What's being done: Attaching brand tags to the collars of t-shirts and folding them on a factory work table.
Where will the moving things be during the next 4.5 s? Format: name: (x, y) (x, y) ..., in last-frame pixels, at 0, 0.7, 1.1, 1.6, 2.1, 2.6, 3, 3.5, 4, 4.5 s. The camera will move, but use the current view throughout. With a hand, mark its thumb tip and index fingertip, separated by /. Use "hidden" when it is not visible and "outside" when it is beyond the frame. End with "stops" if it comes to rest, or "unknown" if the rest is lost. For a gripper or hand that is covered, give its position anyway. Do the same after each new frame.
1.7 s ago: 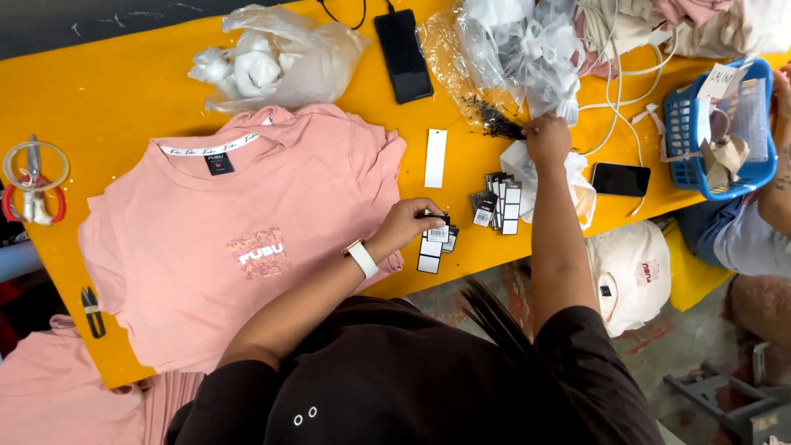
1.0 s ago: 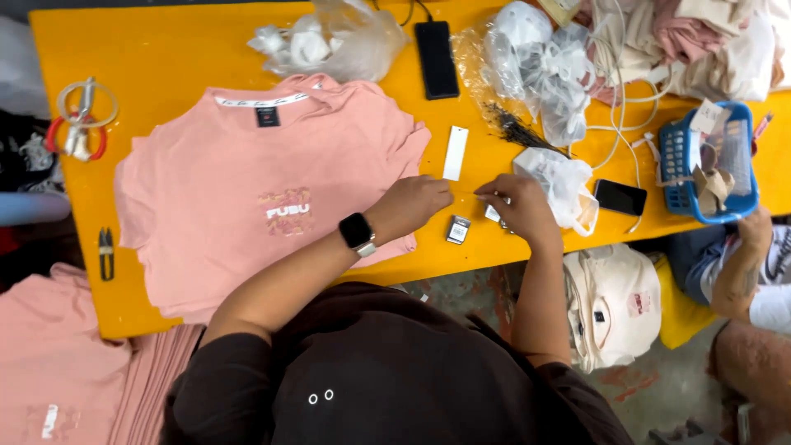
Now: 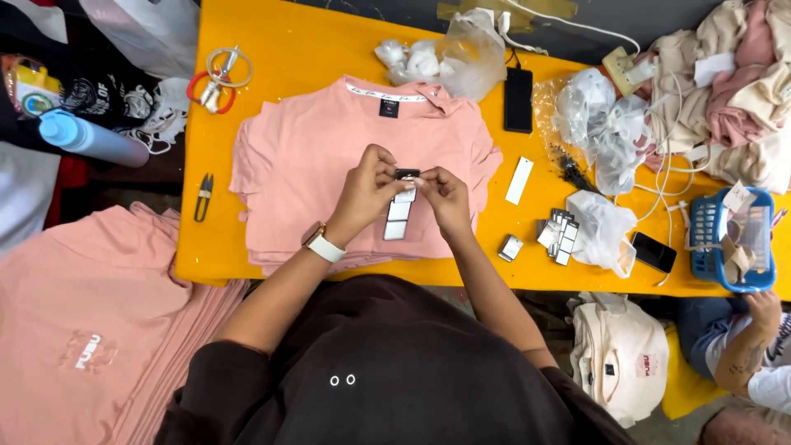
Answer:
black and white hang tags: (402, 204) (355, 187) (370, 182) (364, 134) (386, 132) (386, 132) (386, 132) (382, 153) (393, 124) (373, 128)
left hand: (407, 186)/(391, 161) (374, 182)/(372, 175) (377, 180)/(379, 182) (380, 139)/(375, 126) (387, 113)/(383, 118) (391, 110)/(388, 114) (402, 141)/(409, 139) (433, 168)/(432, 173) (408, 148)/(407, 140) (373, 117)/(372, 110)
right hand: (416, 181)/(416, 172) (387, 181)/(386, 181) (395, 179)/(387, 174) (408, 114)/(404, 105) (405, 117)/(402, 105) (406, 124)/(405, 98) (410, 115)/(405, 100) (396, 113)/(395, 94) (372, 89)/(371, 83) (381, 105)/(379, 98)

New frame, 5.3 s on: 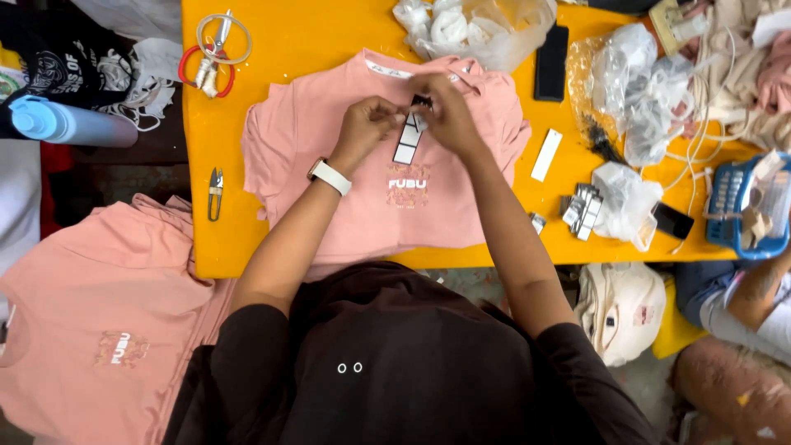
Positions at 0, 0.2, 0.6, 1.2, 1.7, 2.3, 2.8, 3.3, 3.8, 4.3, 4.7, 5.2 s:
pink FUBU t-shirt: (393, 161) (393, 161) (397, 155) (369, 222) (154, 378) (97, 298) stops
black and white hang tags: (410, 133) (413, 134) (413, 134) (332, 300) (273, 420) outside outside hidden hidden hidden hidden hidden
long black and white hang tag: hidden hidden hidden hidden hidden hidden hidden (597, 226) (597, 226) (588, 229) (580, 209) (548, 163)
small FUBU barcode tag: hidden hidden hidden hidden hidden hidden (534, 248) (544, 236) (544, 238) (558, 230) (594, 196) (571, 146)
left hand: (402, 118)/(396, 115) (343, 139)/(338, 128) (266, 217)/(262, 223) (244, 415)/(244, 411) outside outside (326, 282)/(334, 265) (453, 244)/(459, 231) (530, 237)/(526, 235) (540, 227)/(540, 224) (573, 197)/(570, 195) (548, 151)/(544, 148)
right hand: (414, 104)/(411, 85) (514, 140)/(521, 134) (508, 216)/(511, 218) (499, 280)/(491, 276) (130, 269)/(124, 259) (239, 283)/(227, 274) (459, 259)/(456, 259) (540, 233)/(549, 232) (573, 234)/(577, 231) (591, 242)/(591, 243) (579, 220)/(583, 217) (614, 155)/(618, 154)

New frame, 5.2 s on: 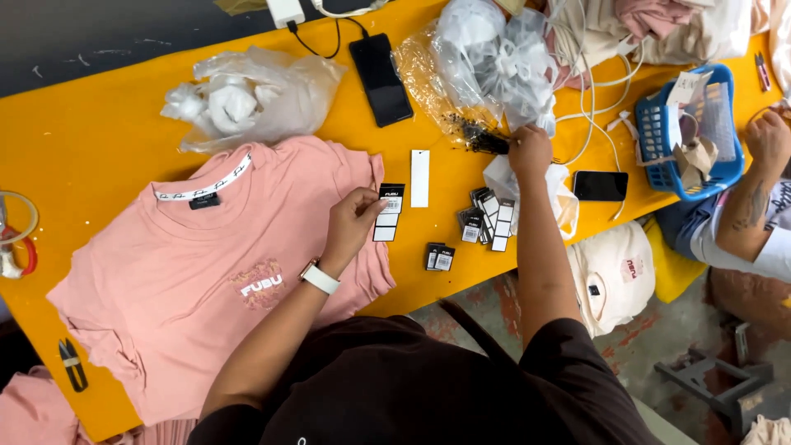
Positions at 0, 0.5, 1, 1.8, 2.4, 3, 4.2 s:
long black and white hang tag: (388, 215) (432, 225) (387, 253) (243, 275) (293, 294) (254, 328) (236, 315)
small FUBU barcode tag: (391, 200) (439, 225) (388, 252) (228, 270) (282, 289) (241, 334) (219, 309)
left hand: (385, 201)/(381, 197) (424, 226)/(426, 223) (382, 248)/(382, 245) (227, 268)/(222, 267) (279, 281)/(272, 279) (243, 324)/(235, 327) (221, 305)/(214, 304)
right hand: (508, 140)/(512, 137) (536, 137)/(534, 134) (406, 228)/(390, 214) (416, 252)/(421, 254) (408, 273)/(409, 277) (266, 320)/(259, 322) (231, 296)/(223, 296)

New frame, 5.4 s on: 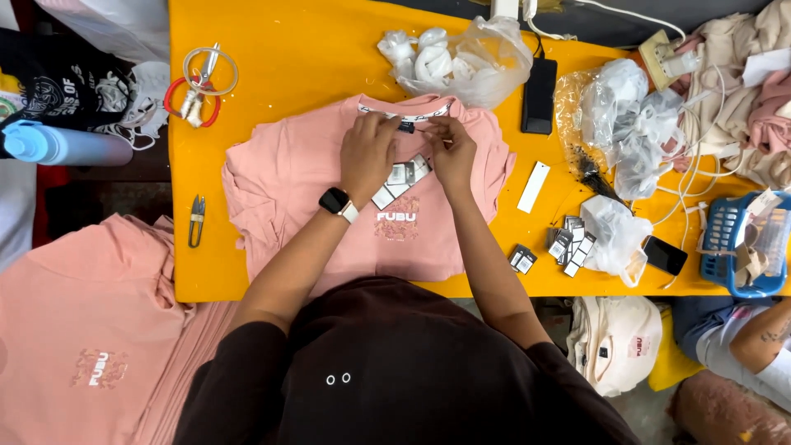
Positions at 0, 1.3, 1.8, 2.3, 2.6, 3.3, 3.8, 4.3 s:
long black and white hang tag: (395, 185) (412, 174) (412, 159) (392, 168) (391, 166) (394, 170) (403, 168) (404, 169)
small FUBU barcode tag: (417, 168) (419, 182) (415, 155) (402, 146) (397, 145) (402, 149) hidden hidden
left hand: (393, 141)/(398, 121) (422, 210)/(429, 209) (418, 185)/(427, 185) (384, 130)/(385, 122) (380, 123)/(388, 117) (384, 127)/(388, 122) (386, 129)/(387, 125) (389, 139)/(390, 140)
right hand: (429, 134)/(430, 118) (418, 139)/(427, 123) (387, 113)/(385, 106) (406, 122)/(393, 123) (402, 123)/(392, 122) (398, 122)/(396, 123) (396, 120)/(393, 123) (402, 133)/(393, 134)

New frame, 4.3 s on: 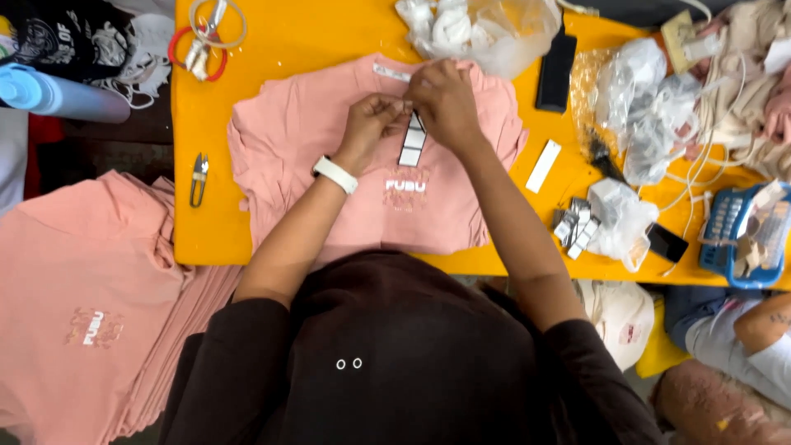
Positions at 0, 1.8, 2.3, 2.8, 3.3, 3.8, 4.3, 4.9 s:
pink FUBU t-shirt: (383, 163) outside (87, 282) stops
long black and white hang tag: (414, 140) hidden outside outside hidden hidden hidden hidden
small FUBU barcode tag: hidden hidden hidden (529, 260) (538, 250) (548, 257) (551, 258) (558, 245)
right hand: (416, 97)/(407, 98) outside (254, 323)/(235, 306) (460, 254)/(478, 239) (533, 247)/(549, 245) (544, 255)/(551, 253) (597, 246)/(605, 249) (594, 238)/(601, 241)

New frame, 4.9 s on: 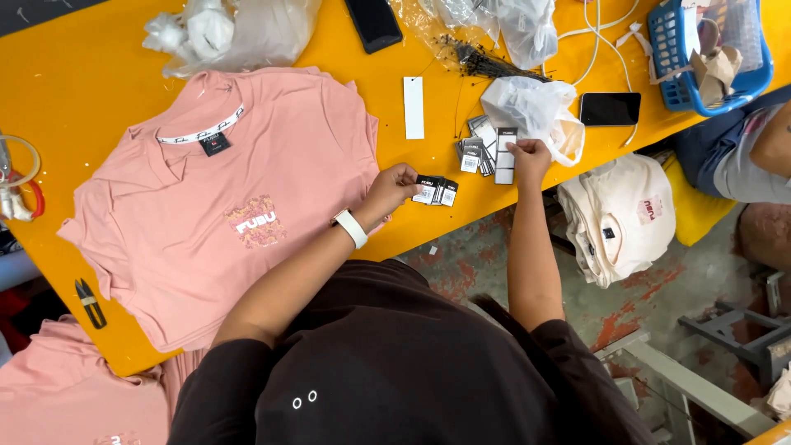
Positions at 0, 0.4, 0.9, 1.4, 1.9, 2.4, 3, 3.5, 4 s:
long black and white hang tag: (506, 156) (436, 179) (387, 174) (383, 175) (369, 211) (282, 214) (262, 207) (266, 215) (459, 225)
small FUBU barcode tag: (425, 189) (439, 159) (382, 147) (378, 159) (367, 207) (240, 235) (216, 244) (390, 246) (496, 246)
thin black tag string: hidden hidden (467, 75) (471, 75) (387, 149) (281, 201) (262, 211) (322, 234) (517, 157)
left hand: (420, 189)/(419, 184) (435, 160)/(432, 156) (382, 147)/(375, 132) (381, 157)/(378, 146) (374, 187)/(373, 174) (269, 196)/(261, 186) (249, 224)/(241, 219) (309, 252)/(318, 251) (463, 231)/(464, 232)
right hand: (508, 144)/(518, 144) (453, 150)/(454, 137) (461, 90)/(465, 85) (470, 75)/(474, 77) (402, 122)/(399, 116) (289, 200)/(281, 198) (266, 210)/(257, 210) (326, 226)/(323, 219) (491, 161)/(492, 161)

